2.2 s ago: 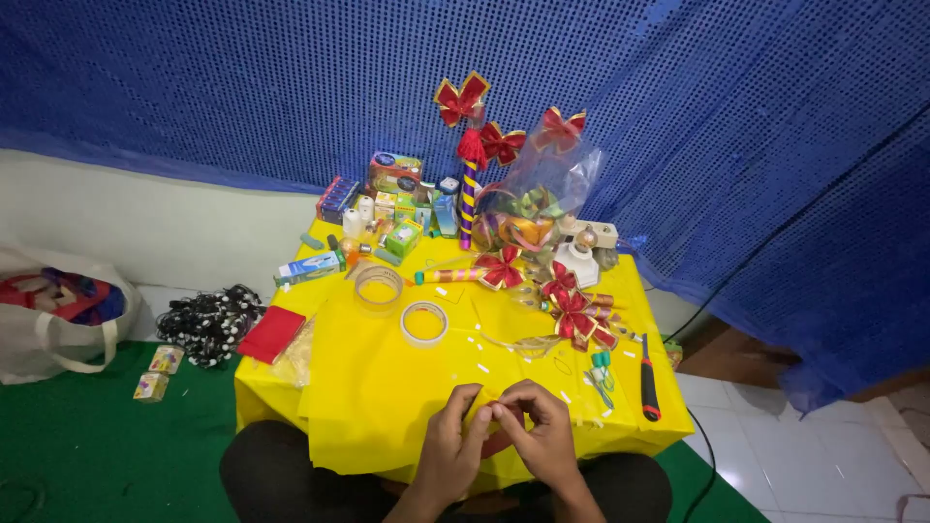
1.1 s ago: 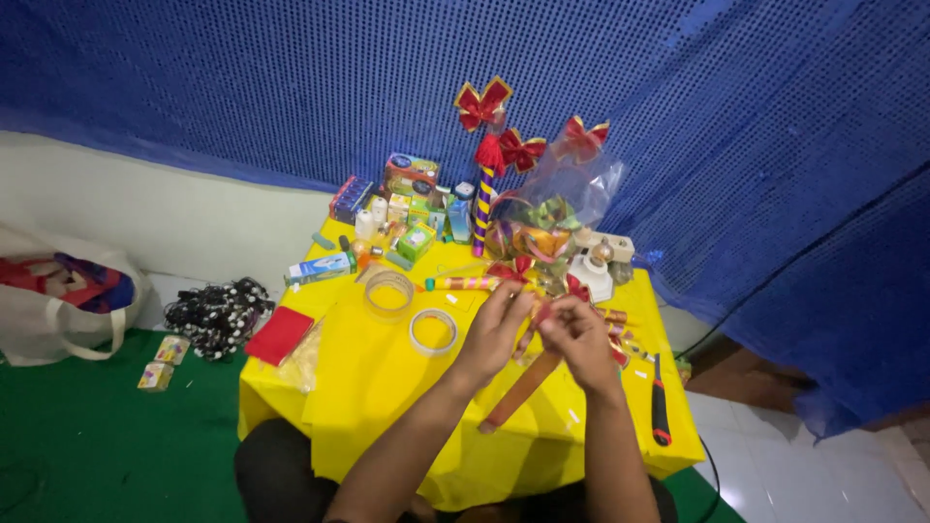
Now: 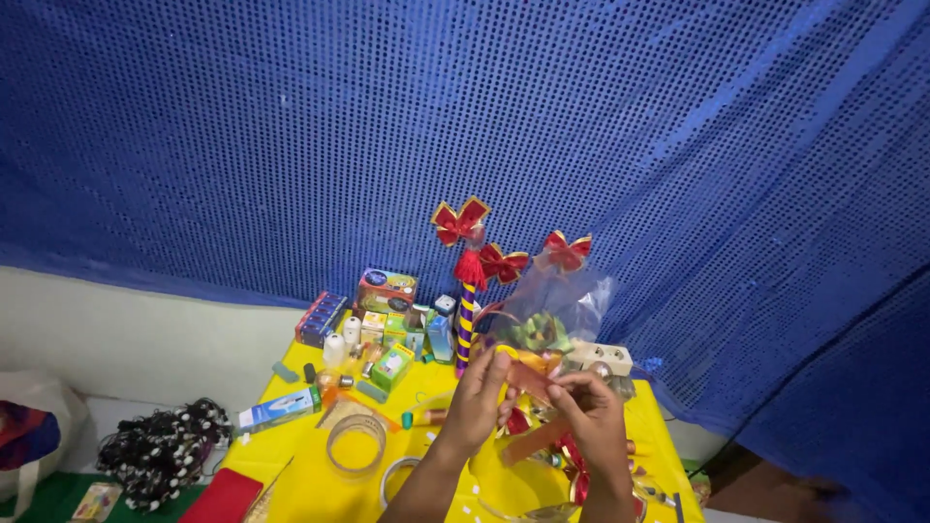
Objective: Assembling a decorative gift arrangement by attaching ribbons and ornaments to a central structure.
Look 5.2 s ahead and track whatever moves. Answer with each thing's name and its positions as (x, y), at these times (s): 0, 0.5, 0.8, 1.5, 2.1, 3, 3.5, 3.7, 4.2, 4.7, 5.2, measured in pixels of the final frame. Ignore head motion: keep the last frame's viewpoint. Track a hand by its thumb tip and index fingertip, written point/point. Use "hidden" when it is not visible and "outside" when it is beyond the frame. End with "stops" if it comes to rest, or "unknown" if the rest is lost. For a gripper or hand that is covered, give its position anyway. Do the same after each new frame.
yellow tube: (485, 407) (480, 403) (473, 403) (469, 407) (472, 403) (478, 399) (479, 387) (477, 386) (481, 383) (479, 386) (487, 388)
copper glitter ribbon: (549, 407) (547, 397) (546, 395) (542, 396) stops
left hand: (500, 356)/(519, 366) (488, 349)/(506, 353) (483, 351)/(504, 351) (477, 360)/(489, 354) (494, 372)/(490, 343) (497, 379)/(493, 346) (482, 358)/(491, 341) (496, 375)/(498, 343) (486, 363)/(493, 345) (483, 362)/(491, 345) (499, 382)/(504, 352)
right hand: (552, 392)/(554, 386) (548, 395)/(545, 389) (549, 394)/(547, 393) (548, 397)/(547, 399) (554, 393)/(552, 394) (544, 394)/(543, 395) (541, 401)/(544, 400) (544, 402)/(546, 400) (542, 403)/(544, 400) (547, 407)/(551, 405) (548, 398)/(549, 397)

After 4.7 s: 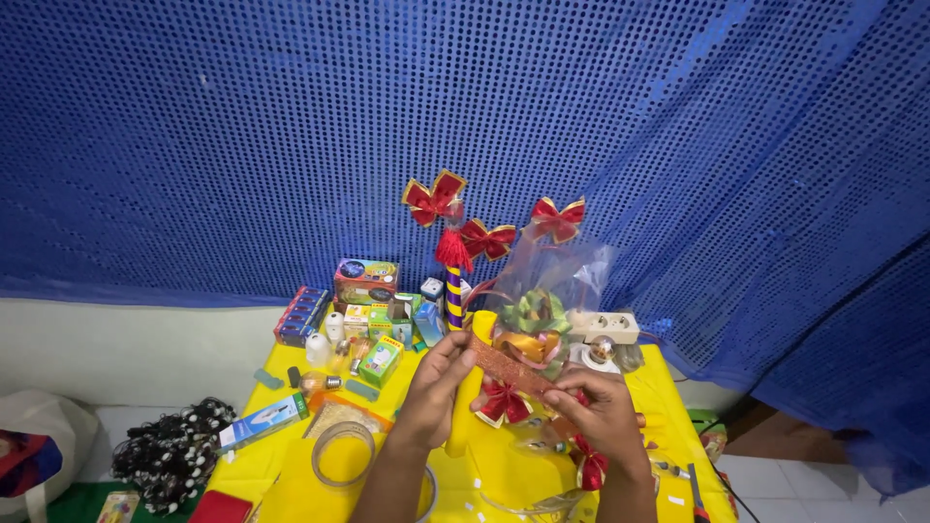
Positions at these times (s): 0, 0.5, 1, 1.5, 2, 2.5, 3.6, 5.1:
yellow tube: (469, 384) (478, 387) (488, 392) (480, 387) (432, 359) (469, 352) (482, 358) (479, 358)
copper glitter ribbon: (541, 388) (537, 383) (532, 377) (508, 360) (425, 324) (457, 345) (465, 347) (471, 345)
left hand: (471, 357)/(479, 336) (490, 380)/(494, 344) (493, 376)/(503, 354) (487, 362)/(500, 345) (417, 332)/(429, 321) (441, 339)/(440, 313) (454, 363)/(447, 329) (462, 357)/(454, 326)
right hand: (547, 399)/(551, 397) (547, 389)/(548, 387) (542, 384)/(544, 383) (524, 370)/(529, 354) (464, 391)/(440, 411) (507, 379)/(493, 373) (529, 378)/(515, 363) (517, 389)/(515, 359)

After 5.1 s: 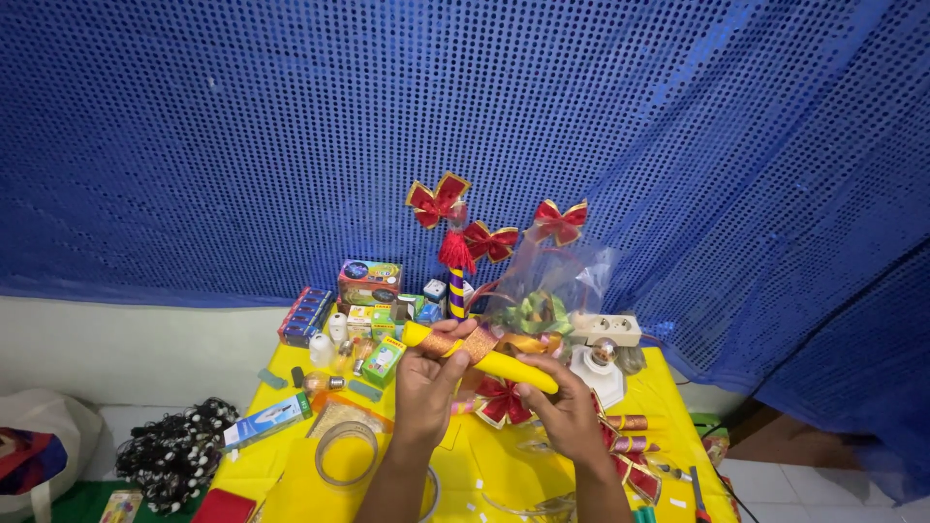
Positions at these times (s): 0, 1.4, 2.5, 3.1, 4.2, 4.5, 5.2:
yellow tube: (481, 359) (485, 363) (495, 372) (483, 358) (483, 351) (488, 354) (498, 378)
copper glitter ribbon: (474, 346) (474, 354) (476, 365) (476, 357) (481, 352) (487, 354) (500, 376)
left hand: (464, 358)/(456, 327) (474, 366)/(460, 334) (481, 379)/(467, 348) (466, 364)/(451, 340) (471, 362)/(456, 337) (476, 367)/(461, 340) (488, 390)/(475, 357)
right hand: (519, 390)/(517, 360) (532, 385)/(520, 363) (504, 400)/(509, 359) (494, 401)/(487, 386) (533, 409)/(521, 396) (547, 419)/(537, 380) (577, 428)/(556, 380)

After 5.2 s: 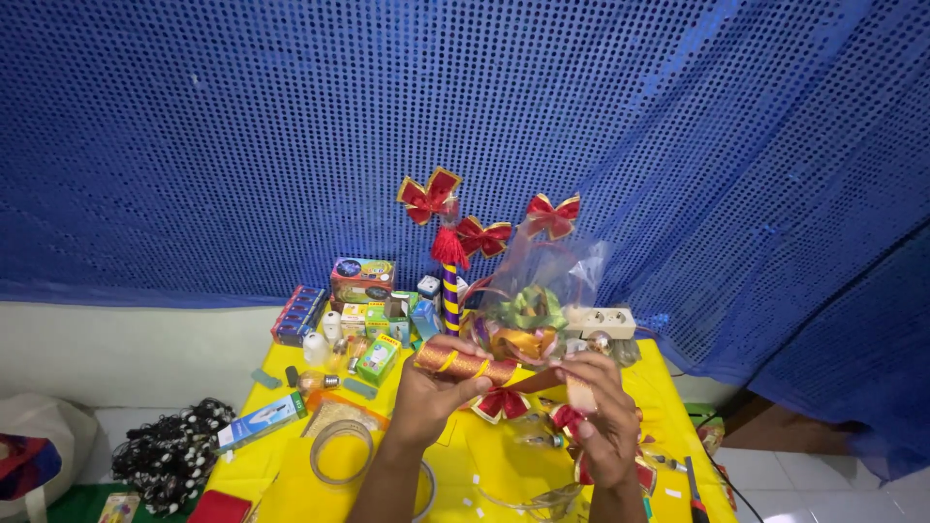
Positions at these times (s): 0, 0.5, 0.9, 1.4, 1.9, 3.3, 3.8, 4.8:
yellow tube: (494, 375) (503, 385) (503, 394) (502, 398) (489, 377) (476, 353) (477, 351) (487, 358)
copper glitter ribbon: (496, 373) (503, 384) (503, 392) (502, 396) (485, 375) (476, 353) (477, 351) (487, 358)
left hand: (484, 387)/(471, 354) (486, 398)/(473, 363) (485, 406)/(473, 369) (483, 409)/(468, 371) (470, 387)/(455, 355) (465, 367)/(448, 340) (467, 366)/(447, 340) (478, 376)/(457, 348)
right hand: (573, 423)/(552, 377) (583, 411)/(564, 361) (587, 408)/(565, 373) (556, 395)/(554, 373) (533, 393)/(527, 369) (538, 372)/(529, 379) (544, 380)/(532, 378) (545, 367)/(536, 373)

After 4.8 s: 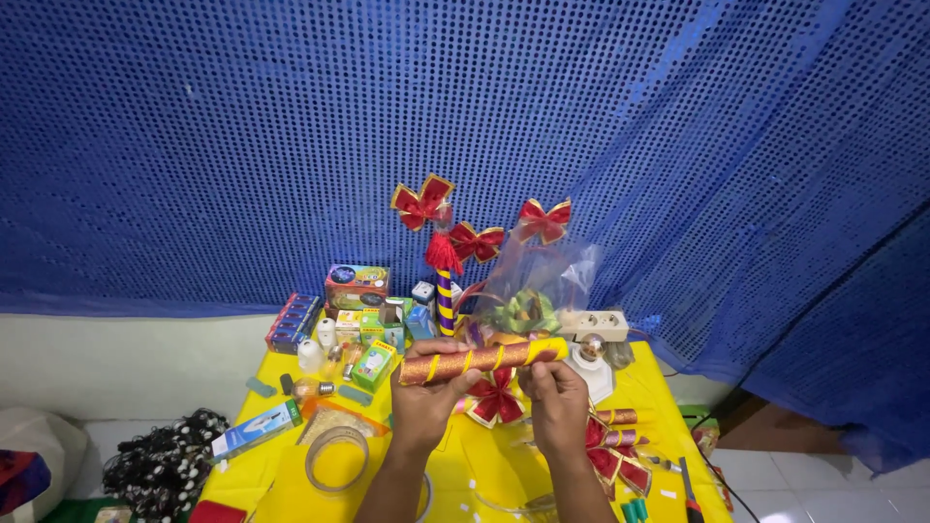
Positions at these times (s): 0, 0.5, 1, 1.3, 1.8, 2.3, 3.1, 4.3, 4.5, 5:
yellow tube: (482, 360) (492, 369) (496, 375) (498, 375) (500, 374) (500, 370) (490, 374) (485, 358) (474, 353) (467, 352)
copper glitter ribbon: (482, 360) (492, 369) (496, 375) (498, 375) (500, 374) (500, 370) (490, 374) (485, 358) (474, 353) (467, 352)
left hand: (474, 378)/(453, 350) (482, 388)/(462, 362) (492, 395)/(474, 373) (492, 396)/(474, 373) (498, 395)/(480, 373) (493, 390)/(476, 364) (483, 384)/(475, 358) (462, 363)/(470, 327) (451, 351)/(459, 330) (446, 353)/(454, 327)
right hand: (540, 368)/(532, 374) (553, 369)/(544, 374) (552, 367)/(543, 352) (556, 361)/(541, 345) (574, 358)/(549, 351) (567, 359)/(549, 350) (524, 402)/(511, 372) (506, 396)/(504, 367) (513, 392)/(507, 354) (515, 373)/(497, 359)

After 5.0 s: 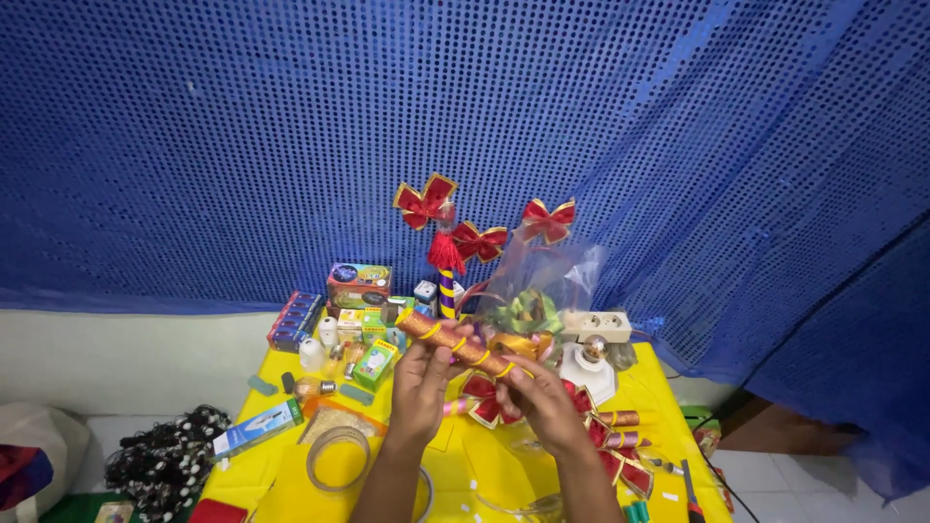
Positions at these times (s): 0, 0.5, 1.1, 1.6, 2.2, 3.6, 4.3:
yellow tube: (466, 352) (473, 371) (471, 461) (456, 478) (452, 487) (409, 479) (421, 479)
copper glitter ribbon: (466, 352) (473, 371) (471, 461) (456, 478) (452, 487) (409, 479) (421, 479)
left hand: (446, 352)/(454, 326) (457, 371)/(467, 343) (461, 452)/(461, 427) (445, 481)/(442, 460) (441, 488)/(433, 461) (397, 472)/(408, 452) (409, 476)/(414, 455)
right hand: (515, 372)/(496, 358) (531, 386)/(494, 372) (497, 505)/(490, 479) (493, 518)/(493, 490) outside/(488, 509) (509, 499)/(502, 500) (507, 503)/(500, 497)

